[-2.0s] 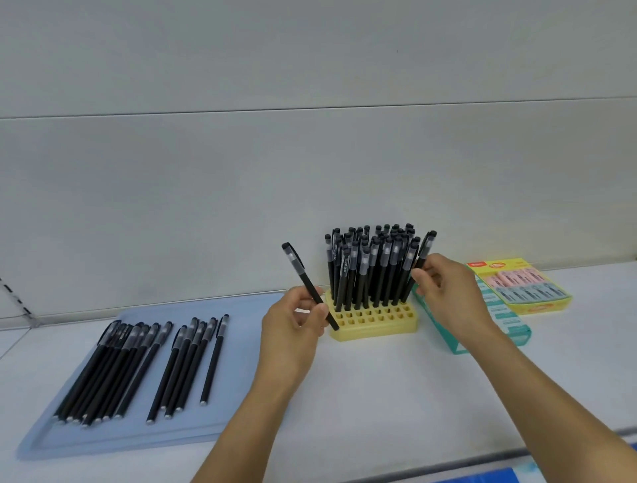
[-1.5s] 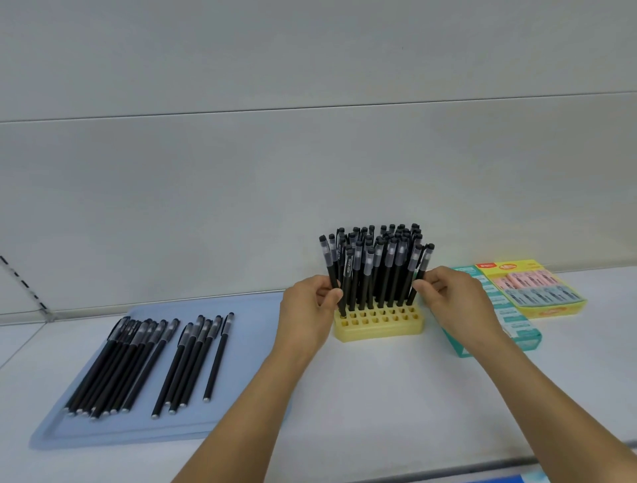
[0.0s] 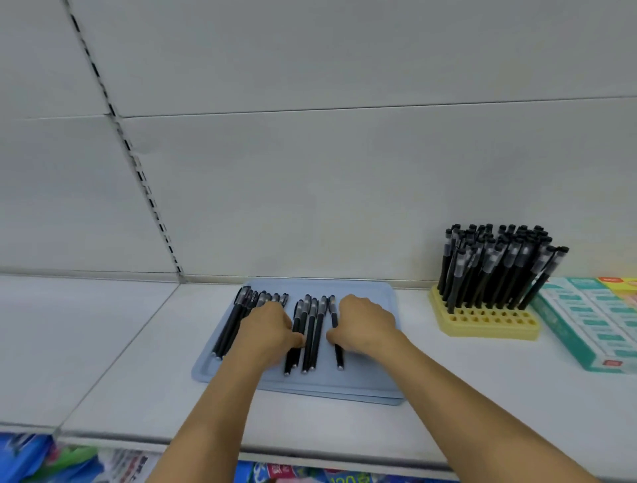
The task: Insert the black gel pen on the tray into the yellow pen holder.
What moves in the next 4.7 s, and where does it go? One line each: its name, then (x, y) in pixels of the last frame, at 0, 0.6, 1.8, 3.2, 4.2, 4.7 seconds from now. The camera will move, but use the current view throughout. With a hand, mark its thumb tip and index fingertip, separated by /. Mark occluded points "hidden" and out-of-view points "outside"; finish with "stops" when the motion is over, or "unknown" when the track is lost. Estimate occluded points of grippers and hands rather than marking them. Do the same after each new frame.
black gel pen: (336, 333) (511, 264) hidden hidden hidden hidden
black gel pen: (294, 338) (343, 272) (523, 280) hidden hidden hidden
black gel pen: (302, 331) (302, 331) (302, 331) (298, 328) (420, 286) (520, 291)
black gel pen: (317, 334) (317, 334) (317, 334) (341, 335) (496, 283) hidden
left hand: (302, 339)/(287, 332) (345, 279)/(351, 274) (468, 318)/(441, 284) (297, 329)/(293, 311) (420, 302)/(429, 290) (480, 321)/(477, 303)
right hand: (333, 332)/(346, 325) (487, 283)/(494, 294) (528, 263)/(527, 273) (337, 333)/(352, 326) (487, 291)/(497, 304) (512, 277)/(522, 293)

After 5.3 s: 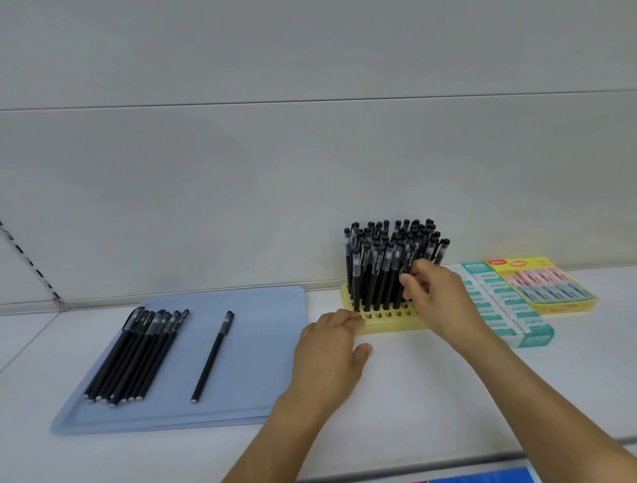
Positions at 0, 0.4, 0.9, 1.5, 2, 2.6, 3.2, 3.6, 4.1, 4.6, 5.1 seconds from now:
black gel pen: (213, 357) (221, 352) (230, 347) (334, 301) (427, 272) hidden hidden hidden hidden hidden hidden
black gel pen: hidden hidden hidden (181, 331) (297, 287) (339, 299) (438, 262) (429, 268) (427, 270) hidden hidden
black gel pen: hidden hidden hidden (176, 335) (290, 285) (333, 292) (351, 278) (351, 286) (364, 289) (438, 265) (445, 270)
left hand: (369, 335)/(366, 306) (271, 333)/(268, 305) (169, 350)/(163, 332) (162, 339)/(163, 353) (293, 292)/(305, 286) (334, 303)/(350, 295) (344, 295)/(358, 290) (347, 299)/(361, 295) (359, 304)/(373, 300) (405, 292)/(410, 279) (378, 285)/(371, 233)
right hand: (402, 273)/(409, 286) (323, 311)/(327, 313) (220, 348)/(238, 352) (325, 328)/(335, 338) (417, 286)/(421, 296) (382, 281)/(388, 284) (439, 247)/(444, 262) (429, 253)/(436, 269) (424, 258)/(434, 275) (426, 250)/(427, 270) (441, 255)/(441, 269)

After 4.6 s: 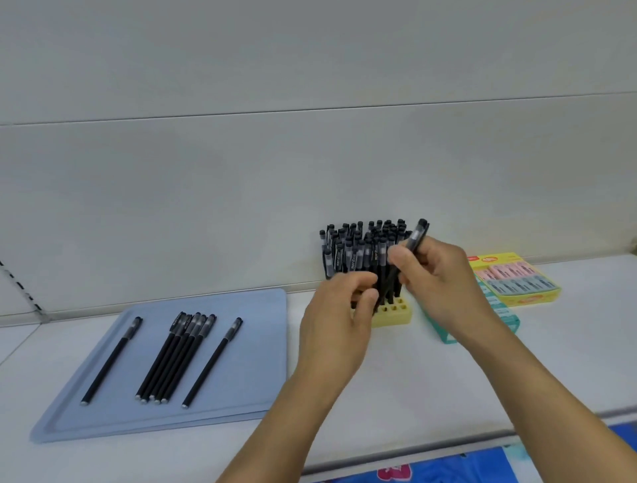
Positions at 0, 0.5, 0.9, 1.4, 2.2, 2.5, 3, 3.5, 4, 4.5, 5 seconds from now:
black gel pen: (402, 261) (415, 267) (411, 272) stops
black gel pen: (212, 362) (212, 362) (212, 362) (214, 363) (351, 275) (339, 281) (332, 282) hidden hidden hidden hidden
black gel pen: (159, 356) (159, 356) (159, 356) (148, 361) (179, 294) (211, 294) (272, 287) (353, 274) (346, 282) hidden hidden
black gel pen: hidden hidden hidden hidden hidden hidden (171, 367) (171, 367) (171, 367) (171, 367) (193, 353)
left hand: (373, 287)/(379, 276) (351, 283)/(343, 234) (330, 290)/(323, 238) (176, 356)/(152, 359) (195, 304)/(192, 300) (228, 306)/(227, 300) (286, 302)/(285, 292) (326, 277)/(337, 235) (316, 280)/(330, 237) (192, 355)/(171, 340) (204, 349)/(199, 348)
right hand: (391, 248)/(393, 266) (411, 253)/(412, 266) (406, 271)/(423, 268) (188, 350)/(225, 357) (343, 280)/(349, 291) (333, 284)/(341, 292) (324, 295)/(344, 305) (360, 259)/(365, 274) (343, 279)/(356, 282) (184, 347)/(219, 346) (210, 358)/(220, 356)

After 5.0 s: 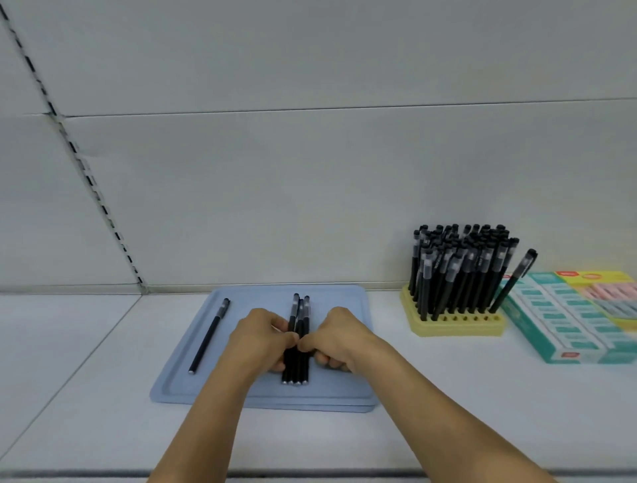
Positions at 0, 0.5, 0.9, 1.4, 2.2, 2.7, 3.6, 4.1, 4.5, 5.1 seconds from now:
black gel pen: (290, 339) (312, 297) (359, 293) (414, 287) (485, 285) (472, 284) hidden hidden hidden hidden
black gel pen: (306, 340) (450, 280) (464, 283) hidden hidden hidden hidden hidden hidden hidden
black gel pen: (301, 341) (301, 341) (301, 341) (301, 341) (301, 341) (301, 341) (301, 341) (345, 325) (524, 273) (504, 283)
black gel pen: (209, 336) (209, 336) (209, 336) (209, 336) (209, 336) (209, 336) (245, 333) (266, 332) (361, 285) (418, 286)
left hand: (295, 336)/(289, 334) (315, 303)/(313, 296) (359, 300)/(358, 292) (412, 296)/(412, 285) (434, 285)/(441, 239) (432, 286)/(439, 239) (253, 313)/(242, 290) (267, 332)/(271, 323) (362, 289)/(367, 281) (418, 295)/(424, 283)
right hand: (303, 345)/(313, 345) (429, 294)/(430, 302) (455, 291)/(463, 302) (455, 294)/(469, 306) (482, 263)/(481, 275) (465, 260)/(480, 278) (324, 322)/(357, 340) (349, 323)/(363, 336) (500, 281)/(510, 297) (475, 285)/(492, 300)

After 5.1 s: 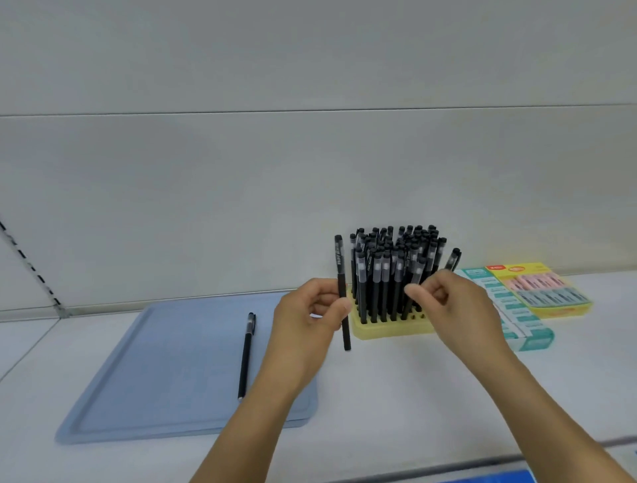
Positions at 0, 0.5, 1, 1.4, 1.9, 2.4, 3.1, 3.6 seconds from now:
black gel pen: (342, 293) (455, 270) (426, 288) hidden hidden hidden hidden hidden
black gel pen: (246, 357) (246, 357) (246, 357) (241, 357) (371, 334) (443, 282) hidden hidden
left hand: (348, 300)/(352, 289) (383, 278)/(386, 235) (380, 286)/(383, 238) (254, 354)/(231, 331) (380, 343)/(381, 339) (373, 327)/(355, 290) (382, 331)/(349, 283) (380, 321)/(364, 289)
right hand: (405, 285)/(421, 300) (459, 247)/(457, 261) (425, 271)/(439, 287) (362, 301)/(363, 308) (364, 318)/(370, 327) (447, 268)/(452, 276) (421, 326)/(435, 282) (425, 308)/(432, 284)

